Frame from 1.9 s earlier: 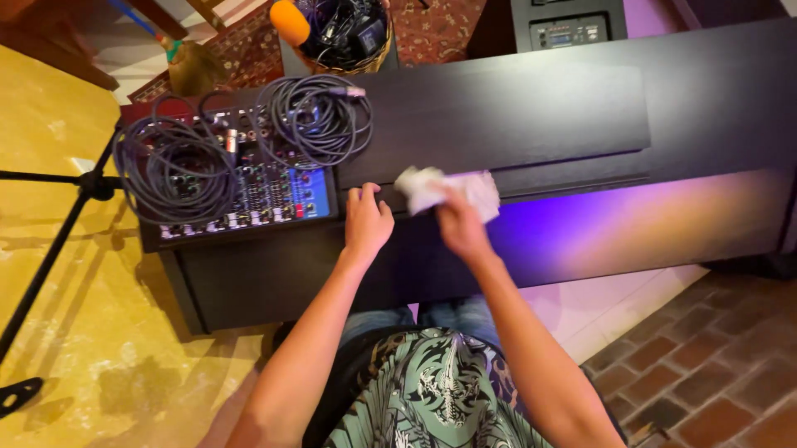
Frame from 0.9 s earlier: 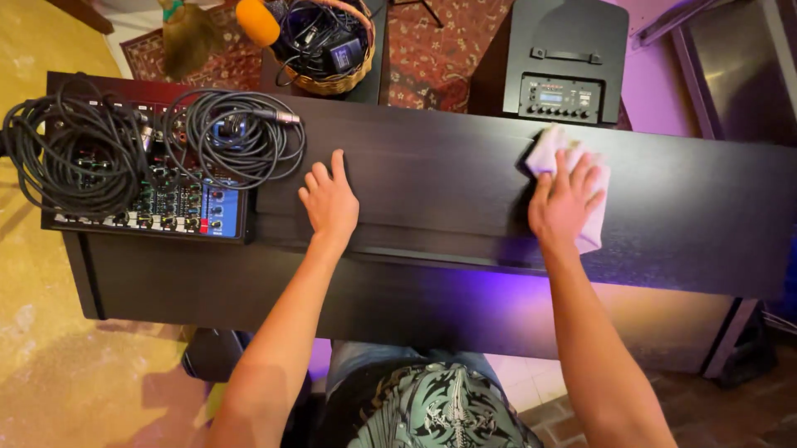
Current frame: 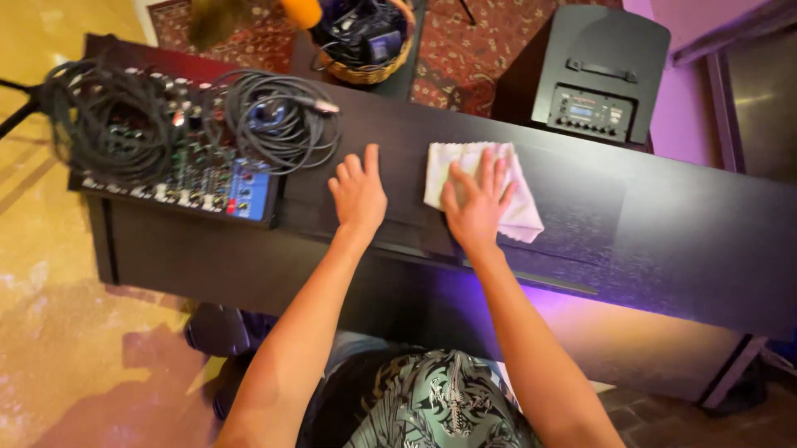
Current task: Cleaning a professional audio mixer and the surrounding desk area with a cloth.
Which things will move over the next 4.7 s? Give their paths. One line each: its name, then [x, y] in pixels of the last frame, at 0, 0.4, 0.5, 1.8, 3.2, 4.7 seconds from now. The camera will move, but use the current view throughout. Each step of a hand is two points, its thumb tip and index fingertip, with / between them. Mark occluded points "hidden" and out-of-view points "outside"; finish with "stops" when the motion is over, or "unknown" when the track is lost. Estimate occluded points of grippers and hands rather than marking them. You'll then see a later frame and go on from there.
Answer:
white cleaning cloth: [482, 187] [424, 213] [402, 223] [374, 224] stops
audio mixer with coiled cables: [181, 143] [181, 143] [181, 143] [198, 140] [194, 144] [197, 159]
left hand: [368, 177]/[370, 146] [368, 202]/[375, 191] [329, 202]/[334, 196] [110, 137]/[115, 143] [112, 141]/[112, 148] [114, 159]/[123, 159]
right hand: [448, 187]/[457, 168] [401, 217]/[421, 184] [383, 212]/[396, 191] [303, 174]/[314, 170] [293, 178]/[310, 172] [307, 202]/[315, 199]

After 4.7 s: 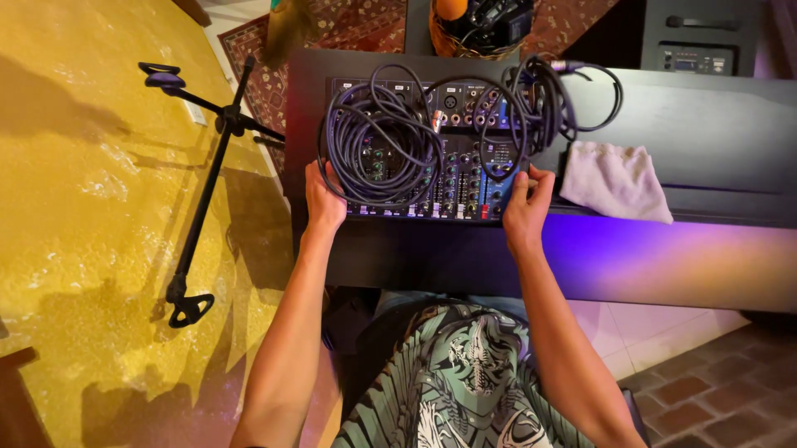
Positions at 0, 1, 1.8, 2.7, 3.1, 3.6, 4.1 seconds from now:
audio mixer with coiled cables: [423, 148] [429, 166] [441, 153] [649, 154] [697, 173] [746, 177] outside
left hand: [330, 162]/[329, 163] [341, 176]/[345, 183] [346, 162]/[350, 169] [545, 161]/[540, 169] [597, 169]/[589, 170] [648, 162]/[639, 167] [776, 176]/[750, 186]
right hand: [522, 174]/[525, 171] [517, 186]/[521, 183] [536, 172]/[541, 169] [744, 175]/[745, 174] [785, 208]/[788, 208] outside outside

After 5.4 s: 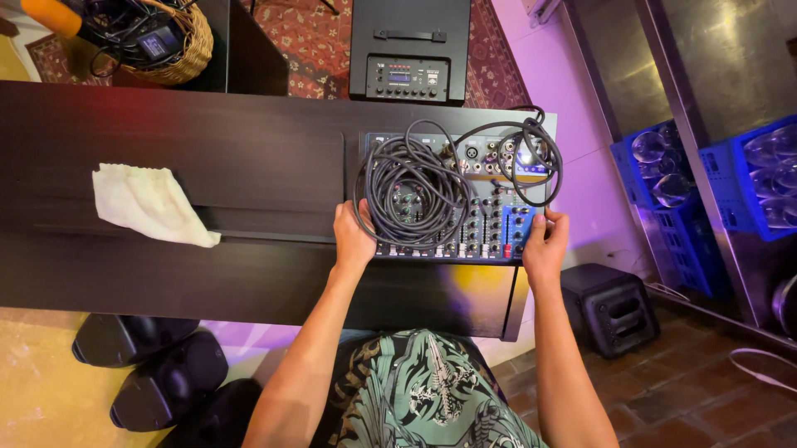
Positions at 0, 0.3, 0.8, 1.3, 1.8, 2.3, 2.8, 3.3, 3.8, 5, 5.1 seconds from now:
left hand: [363, 199]/[360, 210] [364, 202]/[361, 210] [359, 201]/[360, 206] [360, 193]/[358, 191] [362, 197]/[357, 190] [342, 200]/[342, 188] [257, 171]/[261, 160] [324, 102]/[330, 94] [386, 103]/[412, 104] [371, 108]/[409, 119] [375, 104]/[407, 115]
right hand: [539, 216]/[542, 214] [539, 218]/[543, 216] [536, 214]/[544, 211] [531, 211]/[541, 206] [532, 213]/[542, 208] [508, 219]/[513, 211] [375, 188]/[373, 181] [441, 117]/[432, 102] [456, 112]/[446, 99] stops

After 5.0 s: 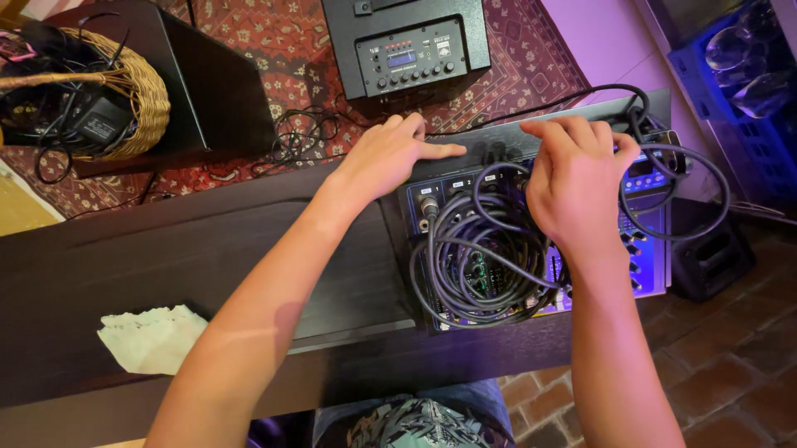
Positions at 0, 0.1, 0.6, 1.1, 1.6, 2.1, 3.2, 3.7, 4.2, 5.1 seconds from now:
white cleaning cloth: [152, 339] [152, 339] [152, 339] [152, 339] [171, 336] [195, 343] [232, 385] [250, 369] [256, 365] [251, 315]
left hand: [405, 153]/[460, 154] [410, 149]/[457, 150] [322, 237]/[332, 224] [96, 397]/[94, 388] [154, 353]/[126, 326] [173, 354]/[161, 345] [251, 414]/[238, 384] [243, 400]/[265, 370] [193, 377]/[222, 370] [186, 314]/[151, 293]
right hand: [544, 150]/[528, 134] [544, 149]/[528, 133] [509, 219]/[484, 212] [224, 377]/[194, 376] [207, 357]/[182, 335] [228, 354]/[225, 345] [258, 417]/[248, 392] [257, 394]/[266, 387] [303, 353]/[313, 352] [268, 294]/[273, 276]

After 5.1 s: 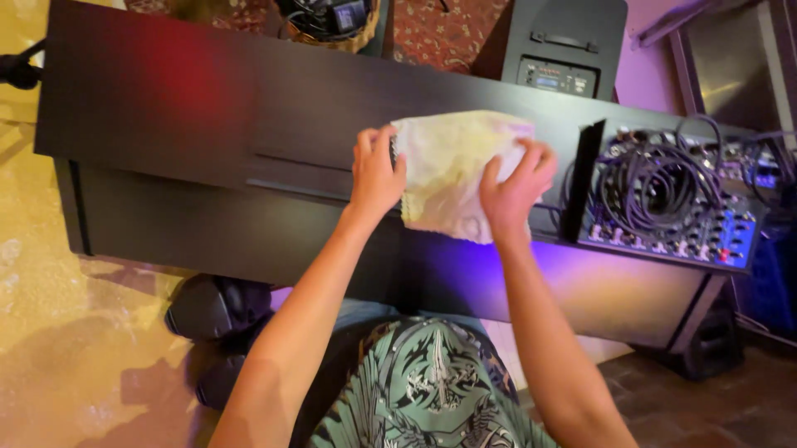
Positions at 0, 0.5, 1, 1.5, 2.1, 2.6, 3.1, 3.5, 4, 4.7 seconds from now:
white cleaning cloth: [463, 174] [476, 169] [336, 118] [430, 136] [472, 128] [346, 100] [386, 103] [223, 103] [180, 83] [87, 72]
left hand: [403, 159]/[392, 129] [282, 115]/[267, 85] [257, 122]/[266, 95] [255, 124]/[266, 97] [252, 128]/[262, 97] [248, 126]/[258, 96] [219, 102]/[221, 81] [126, 105]/[122, 87] [77, 115]/[51, 87] [3, 107]/[25, 99]
right hand: [495, 158]/[522, 139] [423, 147]/[450, 114] [283, 124]/[291, 87] [390, 97]/[431, 82] [428, 111]/[455, 82] [284, 91]/[295, 63] [349, 77]/[373, 57] [171, 116]/[189, 76] [130, 84]/[141, 46] [47, 101]/[46, 59]

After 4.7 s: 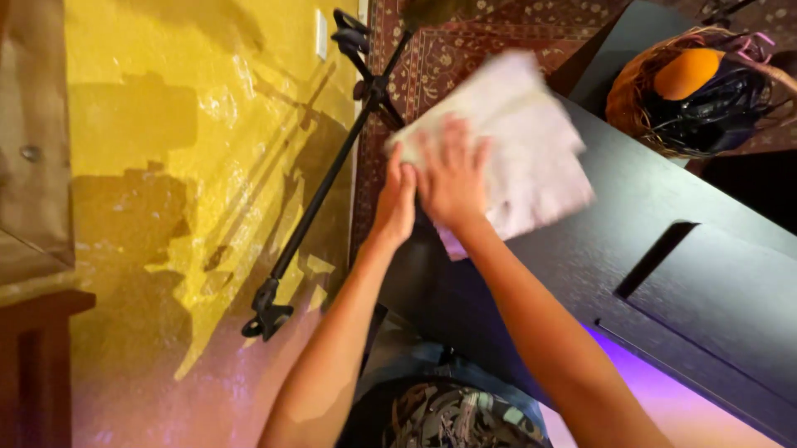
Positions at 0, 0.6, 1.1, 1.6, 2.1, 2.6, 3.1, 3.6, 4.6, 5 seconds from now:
white cleaning cloth: [496, 154] [523, 195] [618, 235] [583, 269] [755, 414] [643, 394] [537, 350] [601, 392] [438, 277] [486, 291]
left hand: [406, 169]/[396, 144] [393, 166]/[382, 137] [442, 220]/[440, 190] [502, 261]/[506, 230] [556, 334]/[563, 301] [530, 347]/[537, 318] [494, 337]/[503, 310] [434, 319]/[436, 292] [365, 277]/[360, 257] [365, 280]/[360, 255]
right hand: [428, 161]/[450, 120] [464, 176]/[494, 145] [552, 219]/[590, 187] [529, 308]/[531, 276] [681, 413]/[688, 396] [603, 378]/[624, 359] [495, 340]/[517, 321] [565, 364]/[606, 359] [386, 287]/[388, 258] [431, 280]/[456, 255]

